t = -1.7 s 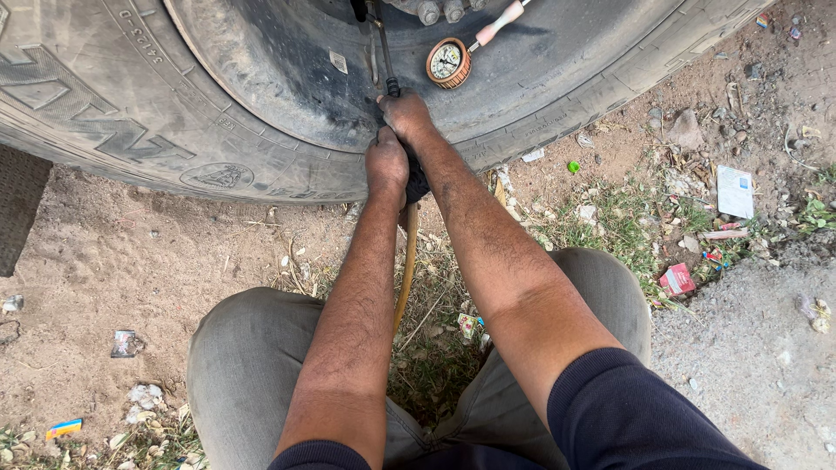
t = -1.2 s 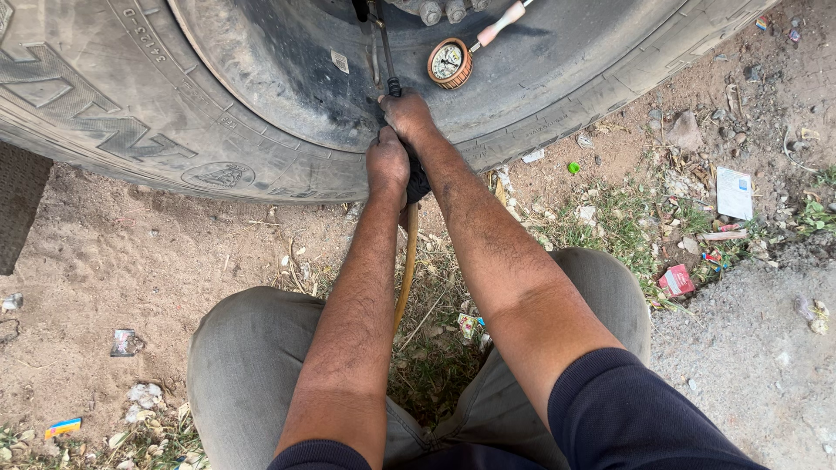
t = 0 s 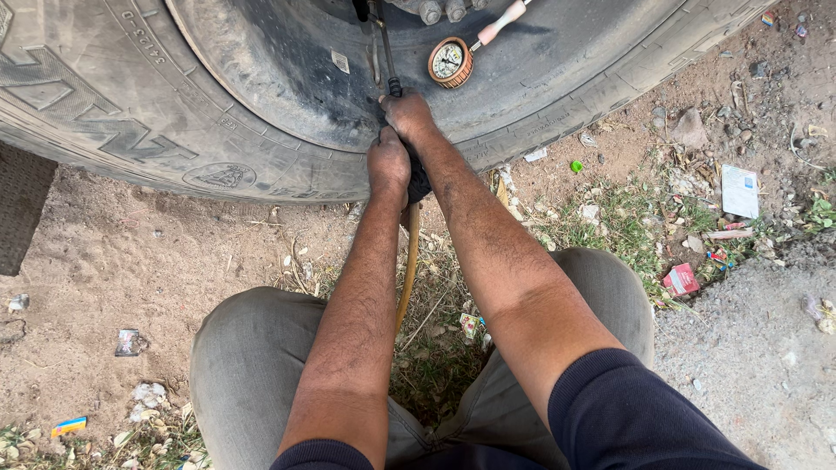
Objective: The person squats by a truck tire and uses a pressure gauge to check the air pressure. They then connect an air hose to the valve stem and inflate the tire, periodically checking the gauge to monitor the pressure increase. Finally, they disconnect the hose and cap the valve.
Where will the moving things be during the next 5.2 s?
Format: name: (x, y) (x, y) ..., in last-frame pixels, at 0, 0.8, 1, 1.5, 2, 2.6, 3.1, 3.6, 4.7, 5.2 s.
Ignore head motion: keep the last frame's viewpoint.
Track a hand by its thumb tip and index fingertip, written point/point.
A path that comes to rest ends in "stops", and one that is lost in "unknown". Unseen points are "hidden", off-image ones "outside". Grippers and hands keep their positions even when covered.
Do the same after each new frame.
yellow air hose with metal chuck: (395, 86) (395, 90) (395, 90) (411, 94) (423, 103) (417, 89) (427, 78) (434, 82) (436, 91) (438, 92)
black and brown rag: (419, 185) (417, 188) (419, 188) (436, 189) (456, 199) (452, 186) (458, 179) (465, 179) (468, 185) (471, 186)
left hand: (386, 132)/(401, 141) (385, 135)/(400, 143) (387, 135)/(402, 143) (411, 131)/(422, 144) (416, 150)/(431, 160) (406, 135)/(421, 143) (416, 126)/(431, 139) (424, 126)/(439, 141) (429, 135)/(448, 148) (432, 137)/(452, 150)
right hand: (382, 99)/(392, 103) (381, 102)/(391, 108) (383, 103)/(391, 108) (405, 109)/(416, 110) (418, 114)/(422, 117) (411, 98)/(418, 102) (424, 87)/(430, 90) (429, 94)/(434, 99) (433, 103)/(438, 109) (433, 103)/(438, 111)

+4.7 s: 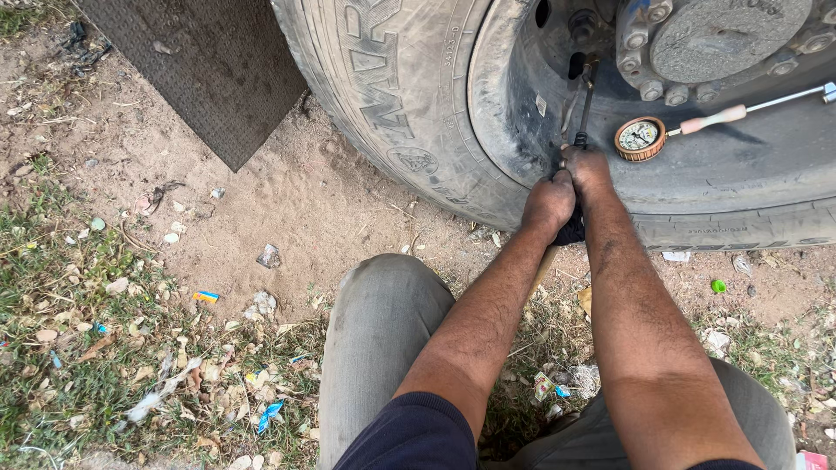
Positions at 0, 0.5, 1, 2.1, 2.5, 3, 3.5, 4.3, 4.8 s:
orange dial tire pressure gauge: (640, 137) (640, 137) (640, 137) (640, 137) (640, 137) (619, 125) (585, 178) (582, 139) (579, 146)
yellow air hose with metal chuck: (580, 140) (582, 142) (565, 142) (547, 176) (516, 157) (501, 142) stops
black and brown rag: (571, 230) (573, 232) (558, 231) (530, 223) (511, 220) (496, 218) stops
left hand: (565, 172)/(566, 191) (567, 175)/(568, 194) (550, 174)/(552, 188) (530, 155)/(520, 173) (537, 170)/(520, 164) (519, 154)/(499, 161) stops
right hand: (564, 148)/(563, 155) (565, 148)/(564, 156) (548, 147)/(548, 156) (564, 140)/(536, 161) (539, 182)/(527, 199) (681, 97)/(660, 99) (554, 91)/(532, 108) (567, 66)/(550, 77) (569, 69)/(542, 87)

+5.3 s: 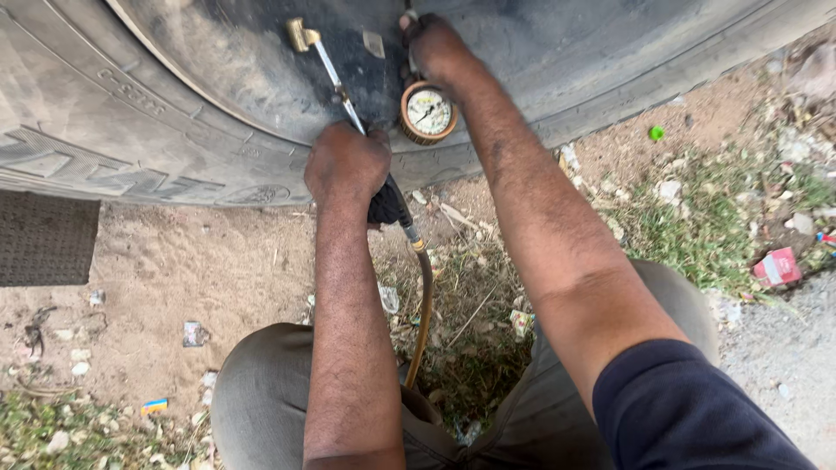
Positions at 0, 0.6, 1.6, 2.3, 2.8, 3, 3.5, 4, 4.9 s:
orange dial tire pressure gauge: (428, 111) (434, 122) (430, 97) (445, 167) (447, 220) (437, 218) (434, 214) (431, 211) (428, 193)
yellow air hose with metal chuck: (357, 124) (361, 129) (391, 129) (392, 125) (396, 119) (397, 119) (404, 117) (401, 121) (432, 123)
black and brown rag: (384, 205) (386, 209) (413, 213) (415, 210) (423, 206) (425, 206) (433, 209) (429, 211) (445, 221)
left hand: (380, 139)/(368, 149) (382, 145)/(367, 153) (416, 144)/(400, 155) (410, 137)/(400, 138) (419, 106)/(427, 138) (418, 109)/(423, 143) (423, 109)/(424, 138) (422, 114)/(424, 141) (452, 120)/(447, 160)
right hand: (406, 21)/(405, 41) (409, 31)/(419, 41) (444, 4)/(422, 24) (412, 83)/(415, 84) (456, 162)/(453, 145) (460, 261)/(417, 215) (453, 288)/(402, 242) (479, 94)/(448, 94) (470, 4)/(478, 3)

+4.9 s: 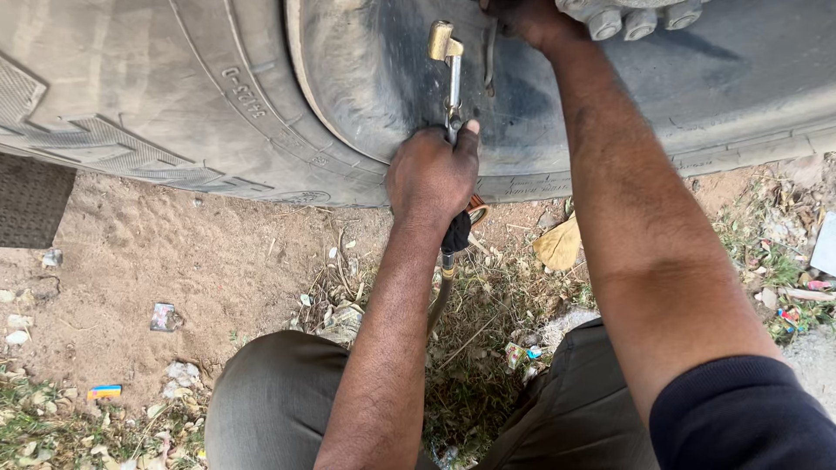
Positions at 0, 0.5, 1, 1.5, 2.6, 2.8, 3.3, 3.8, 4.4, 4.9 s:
orange dial tire pressure gauge: (477, 210) (479, 214) (502, 245) (512, 236) (517, 188) (507, 206) (481, 211) (490, 74) (593, 13) (739, 116)
yellow air hose with metal chuck: (453, 127) (451, 125) (436, 119) (412, 248) (391, 95) (405, 81) (438, 125) (320, 456) stops
black and brown rag: (457, 232) (456, 232) (439, 222) (410, 203) (422, 195) (426, 188) (413, 179) (394, 158) (446, 28) hidden
left hand: (475, 126)/(463, 167) (473, 125)/(461, 165) (467, 122)/(470, 157) (414, 102)/(402, 117) (433, 89)/(421, 106) (441, 78)/(433, 101) (438, 79)/(430, 76) (400, 73)/(391, 37) outside unknown
right hand: (489, 4)/(495, 4) (493, 16)/(503, 22) (500, 142)/(497, 154) (479, 181)/(477, 191) (482, 145)/(486, 133) (475, 143)/(476, 147) (446, 147)/(441, 151) (466, 74)/(481, 69) outside outside

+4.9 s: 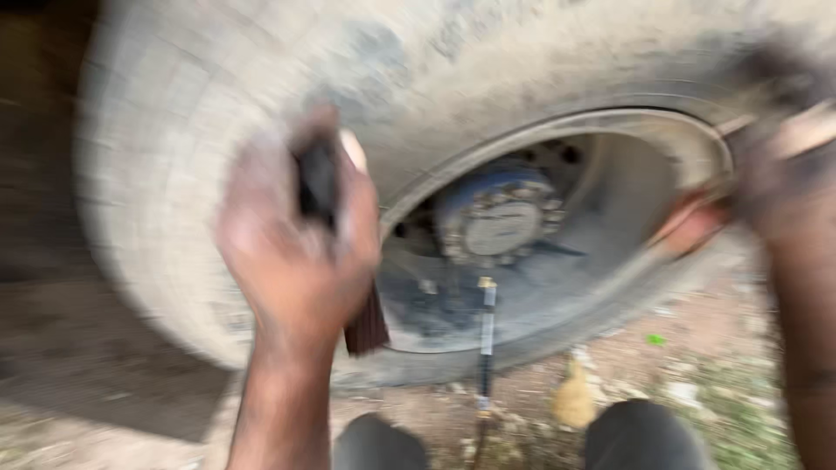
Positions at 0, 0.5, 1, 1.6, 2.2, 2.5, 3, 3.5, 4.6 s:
orange dial tire pressure gauge: (690, 225) (677, 21) (760, 49) (782, 347) outside outside outside outside outside
black and brown rag: (363, 313) (193, 189) (201, 252) (227, 456) hidden hidden hidden hidden hidden
left hand: (342, 154)/(316, 120) outside unknown
right hand: (708, 84)/(723, 56) (720, 49)/(738, 39) (726, 40)/(747, 23) outside outside unknown

